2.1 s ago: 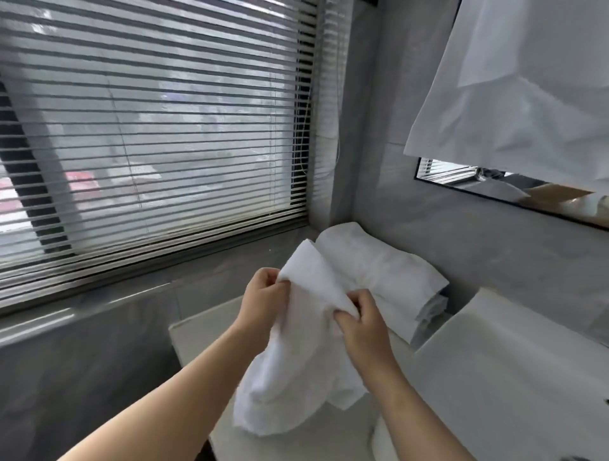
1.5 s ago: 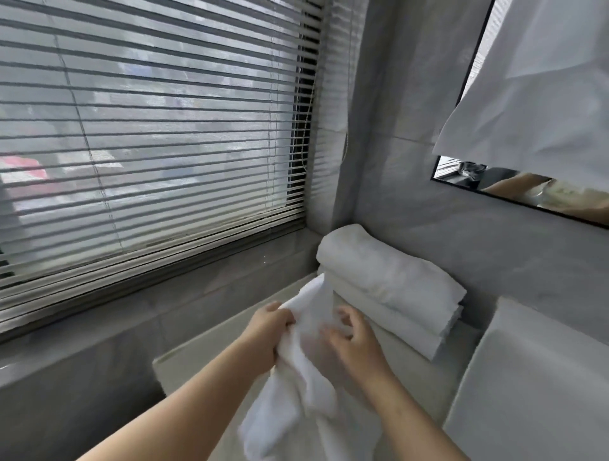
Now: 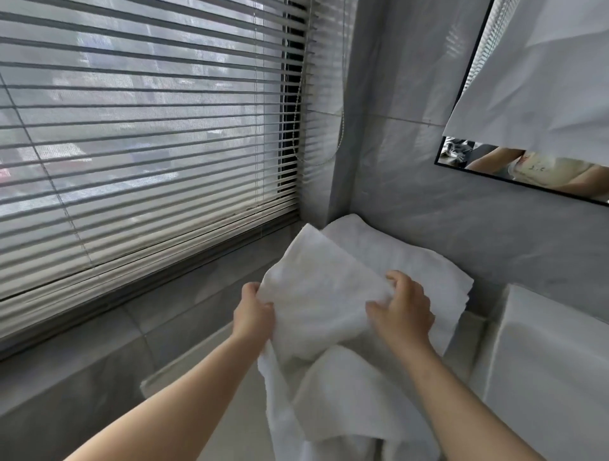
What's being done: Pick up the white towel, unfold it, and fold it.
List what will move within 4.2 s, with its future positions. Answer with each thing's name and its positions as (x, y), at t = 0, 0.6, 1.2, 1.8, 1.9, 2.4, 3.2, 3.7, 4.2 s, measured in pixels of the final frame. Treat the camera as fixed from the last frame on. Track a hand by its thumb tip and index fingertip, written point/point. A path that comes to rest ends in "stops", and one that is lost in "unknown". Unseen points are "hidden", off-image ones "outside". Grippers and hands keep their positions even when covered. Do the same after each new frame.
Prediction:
white hand towel with gold hotel logo: (333, 356) (314, 398) (311, 395) (334, 379) (333, 378) (324, 379) (328, 378) (322, 386) (322, 370)
left hand: (266, 301)/(265, 287) (292, 390)/(295, 366) (272, 376)/(281, 379) (312, 400)/(299, 360) (306, 401)/(296, 360) (289, 389)/(287, 383) (307, 361)/(309, 345) (303, 368)/(303, 337) (297, 339)/(292, 306)
right hand: (368, 302)/(381, 281) (329, 383)/(340, 390) (343, 367)/(345, 374) (346, 374)/(358, 376) (347, 376)/(357, 382) (342, 382)/(351, 390) (368, 369)/(367, 367) (359, 368)/(351, 353) (366, 342)/(359, 341)

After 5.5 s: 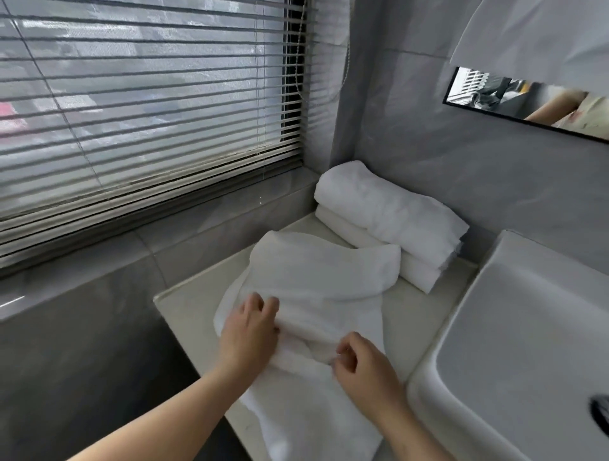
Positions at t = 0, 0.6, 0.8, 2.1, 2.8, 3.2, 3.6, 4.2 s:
white hand towel with gold hotel logo: (309, 337) (314, 355) (309, 358) (337, 340) (325, 362) (319, 375) (314, 345) (308, 332)
left hand: (275, 336)/(275, 314) (290, 441)/(303, 370) (265, 455)/(270, 410) (252, 313)/(258, 301) (274, 385)/(269, 381) (264, 392)/(263, 371) (256, 327)/(259, 318) (248, 330)/(255, 312)
right hand: (331, 356)/(337, 354) (341, 386)/(353, 388) (340, 408)/(347, 407) (375, 322)/(394, 344) (354, 405)/(349, 403) (355, 419)/(353, 420) (352, 347)/(356, 348) (343, 331)/(361, 342)

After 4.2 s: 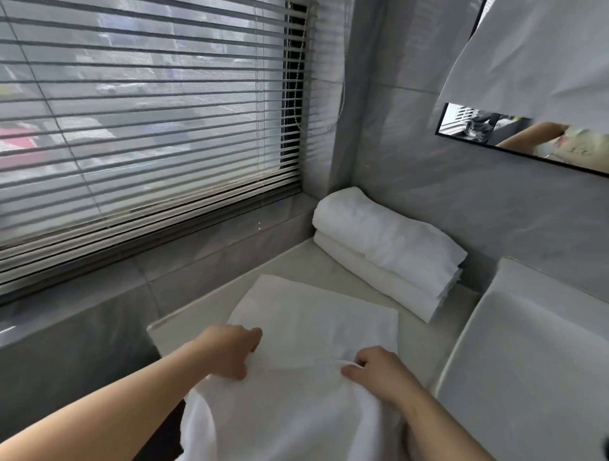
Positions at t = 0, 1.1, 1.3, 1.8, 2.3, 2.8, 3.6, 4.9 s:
white hand towel with gold hotel logo: (304, 366) (301, 366) (295, 369) (297, 386) (301, 392) (305, 421) (304, 424) (287, 392)
left hand: (242, 364)/(249, 344) (248, 361)/(244, 322) (221, 367)/(214, 358) (212, 419)/(205, 404) (195, 439)/(179, 425) (175, 452)/outside outside/(148, 459) (223, 347)/(215, 337)
right hand: (340, 365)/(359, 377) (346, 366)/(354, 342) (343, 383)/(353, 358) (351, 437)/(365, 398) outside outside outside (362, 365)/(370, 355)

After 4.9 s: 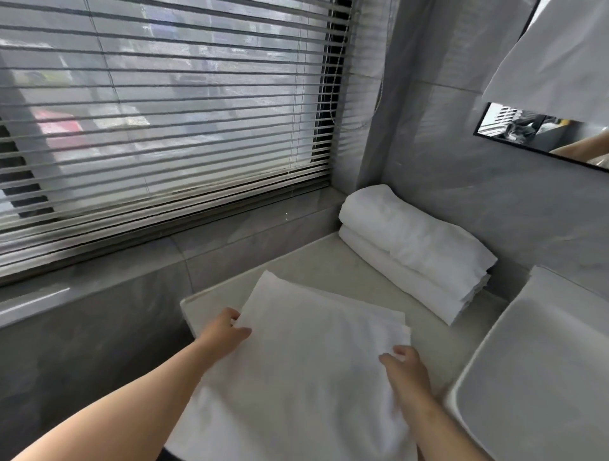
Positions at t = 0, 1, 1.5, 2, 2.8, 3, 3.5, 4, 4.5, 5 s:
white hand towel with gold hotel logo: (306, 375) (313, 337) (316, 303) (311, 269) (329, 314) (322, 322) (315, 342) (312, 363) (308, 371) (300, 342)
left hand: (249, 327)/(242, 317) (272, 273)/(272, 276) (261, 226)/(259, 234) (236, 162)/(240, 167) (255, 202)/(259, 205) (251, 229)/(260, 221) (243, 258)/(253, 256) (226, 308)/(229, 312) (229, 358)/(216, 334) (216, 334)/(214, 313)
right hand: (380, 358)/(389, 350) (387, 311)/(387, 314) (401, 267)/(399, 268) (445, 202)/(433, 219) (447, 248)/(444, 251) (427, 270)/(424, 271) (414, 300)/(414, 293) (393, 323)/(404, 340) (392, 388)/(387, 390) (372, 382)/(365, 367)

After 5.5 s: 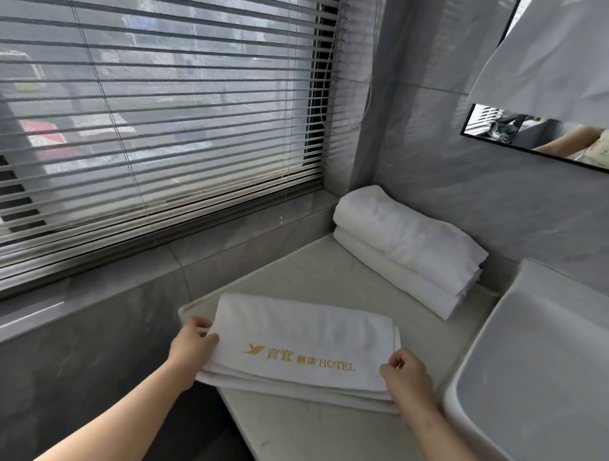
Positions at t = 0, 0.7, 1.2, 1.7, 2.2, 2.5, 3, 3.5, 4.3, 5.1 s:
white hand towel with gold hotel logo: (301, 349) (301, 355) (303, 348) (355, 282) (607, 388) outside outside hidden hidden outside
left hand: (213, 334)/(212, 324) (224, 344)/(204, 342) (233, 323)/(223, 323) (284, 251)/(280, 246) (468, 301)/(466, 283) outside outside outside outside outside
right hand: (388, 371)/(390, 371) (375, 373)/(385, 361) (368, 372)/(378, 366) (423, 314)/(435, 307) outside outside unknown

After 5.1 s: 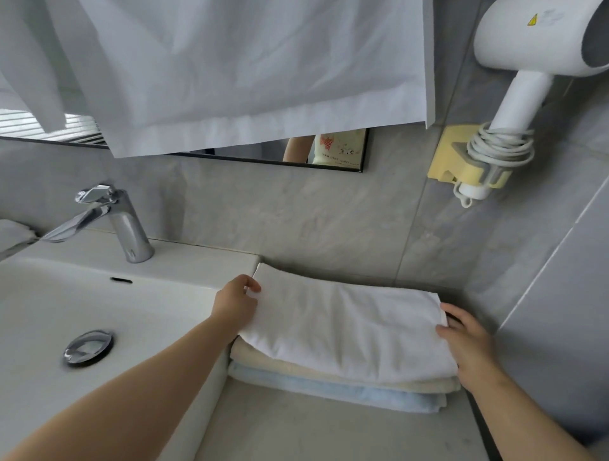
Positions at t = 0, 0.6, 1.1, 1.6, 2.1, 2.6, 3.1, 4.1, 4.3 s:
white hand towel with gold hotel logo: (347, 328) (348, 329) (350, 329) (350, 331) (351, 330) (348, 327) (351, 328) (324, 319) (273, 322)
left hand: (245, 297)/(258, 290) (258, 319)/(261, 304) (261, 321)/(271, 301) (265, 333)/(252, 320) (258, 341)/(246, 320) (265, 350)/(251, 356) (265, 301)/(253, 308) (215, 283)/(235, 269) (144, 290)/(164, 274)
right hand: (436, 331)/(436, 308) (422, 343)/(432, 341) (439, 343)/(445, 341) (425, 358)/(436, 366) (436, 364)/(459, 360) (437, 361)/(447, 361) (433, 340)/(443, 341) (423, 308)/(421, 314) (368, 299)/(376, 309)

